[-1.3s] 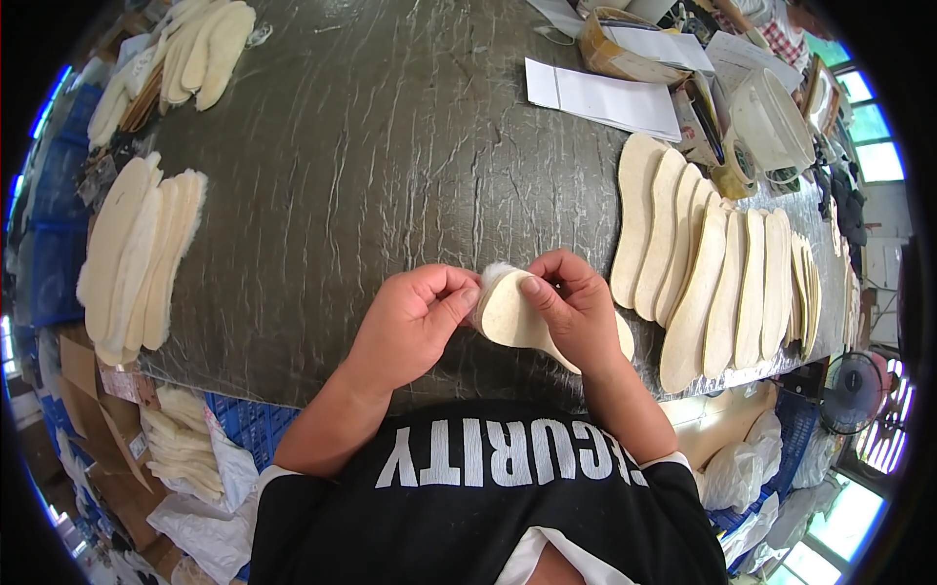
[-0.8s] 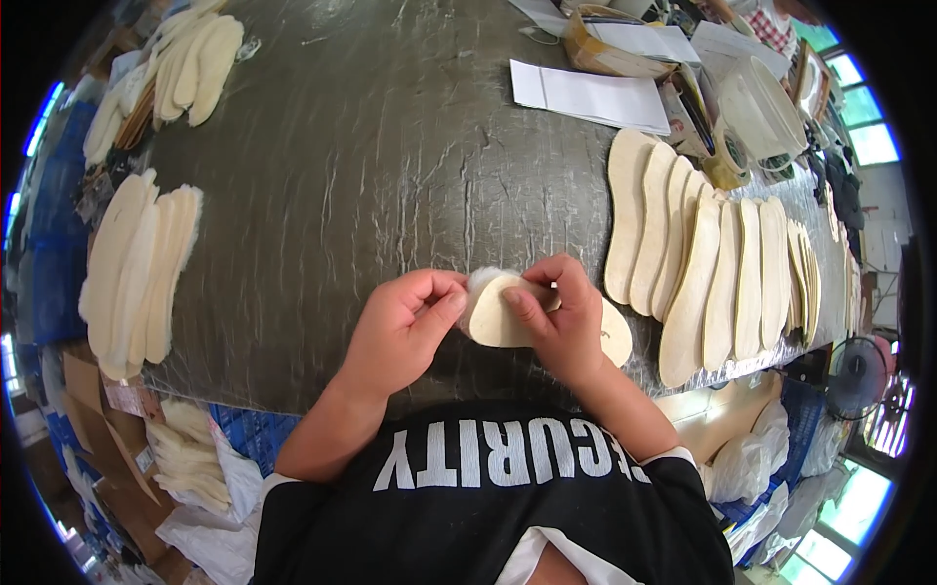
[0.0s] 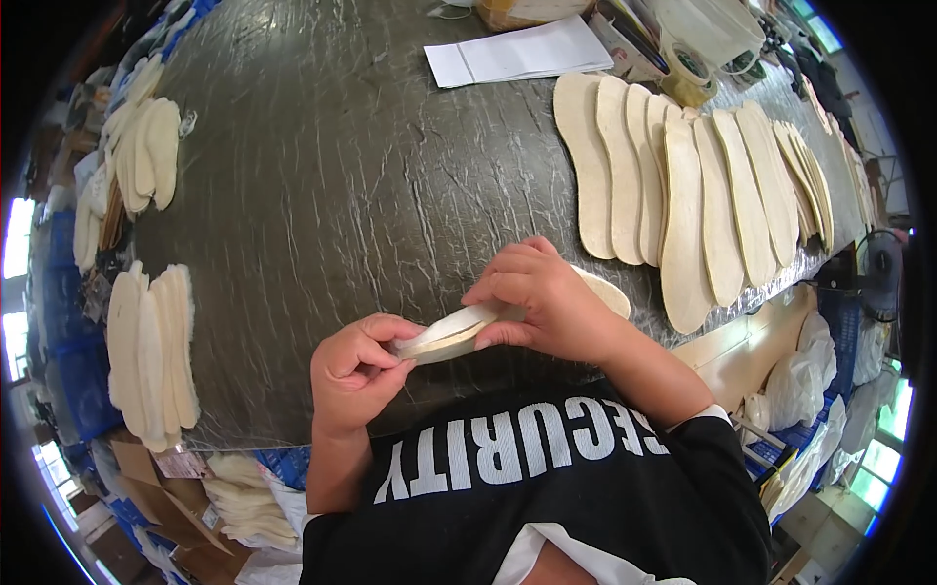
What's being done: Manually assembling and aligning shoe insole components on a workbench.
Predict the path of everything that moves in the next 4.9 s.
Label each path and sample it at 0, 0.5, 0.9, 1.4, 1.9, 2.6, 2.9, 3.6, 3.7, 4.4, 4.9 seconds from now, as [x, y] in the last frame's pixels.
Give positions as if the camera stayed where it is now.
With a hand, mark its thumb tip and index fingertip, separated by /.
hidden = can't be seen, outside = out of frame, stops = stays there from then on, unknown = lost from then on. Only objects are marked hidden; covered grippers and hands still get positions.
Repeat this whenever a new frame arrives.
cream fleece-lined insole: [501, 312] [507, 318] [490, 317] [494, 319] [488, 326] [470, 320] [475, 326] [474, 339] [475, 337] [475, 282] [479, 288]
left hand: [410, 364]/[390, 369] [428, 358]/[420, 323] [451, 352]/[433, 334] [440, 345]/[420, 330] [430, 344]/[414, 333] [391, 298]/[400, 291] [429, 335]/[408, 292] [456, 342]/[452, 329] [453, 343]/[449, 328] [437, 344]/[426, 317] [458, 341]/[445, 278]
right hand: [478, 355]/[476, 305] [475, 347]/[487, 328] [507, 336]/[509, 298] [515, 332]/[517, 304] [515, 336]/[519, 315] [524, 361]/[467, 294] [552, 333]/[481, 315] [497, 349]/[506, 338] [502, 347]/[506, 336] [508, 319]/[500, 290] [466, 334]/[458, 260]

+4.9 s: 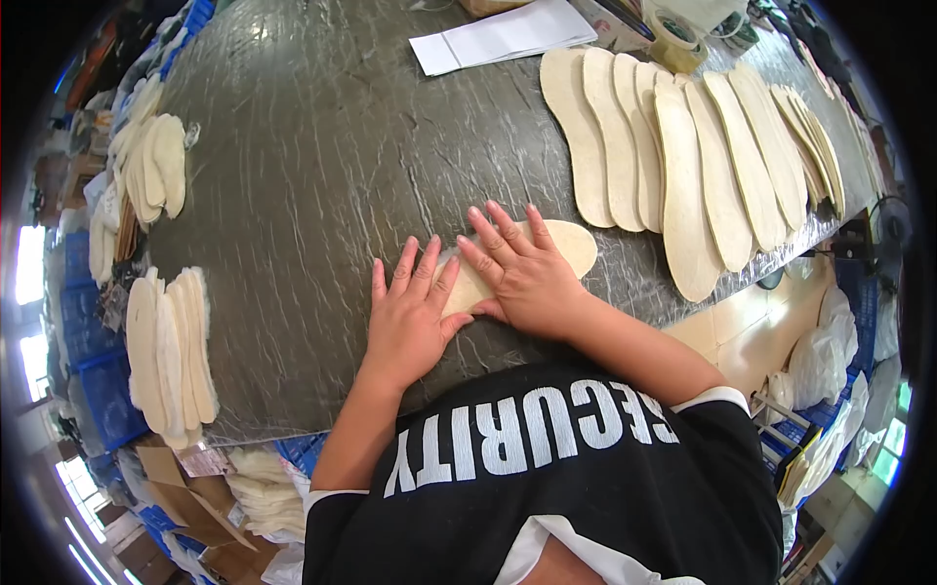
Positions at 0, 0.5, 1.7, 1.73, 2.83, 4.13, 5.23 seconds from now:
cream fleece-lined insole: [490, 271] [471, 264] [719, 477] [719, 477] [688, 445] stops
left hand: [466, 319]/[449, 257] [452, 327]/[428, 262] [513, 281]/[540, 269] [546, 303]/[579, 296] [543, 285]/[572, 285] [565, 322]/[589, 318] [547, 250]/[560, 235]
right hand: [474, 312]/[461, 239] [504, 292]/[502, 219] [595, 252]/[617, 239] [594, 246]/[615, 236] [674, 425]/[671, 421] [600, 414]/[603, 411] [573, 448]/[593, 437]

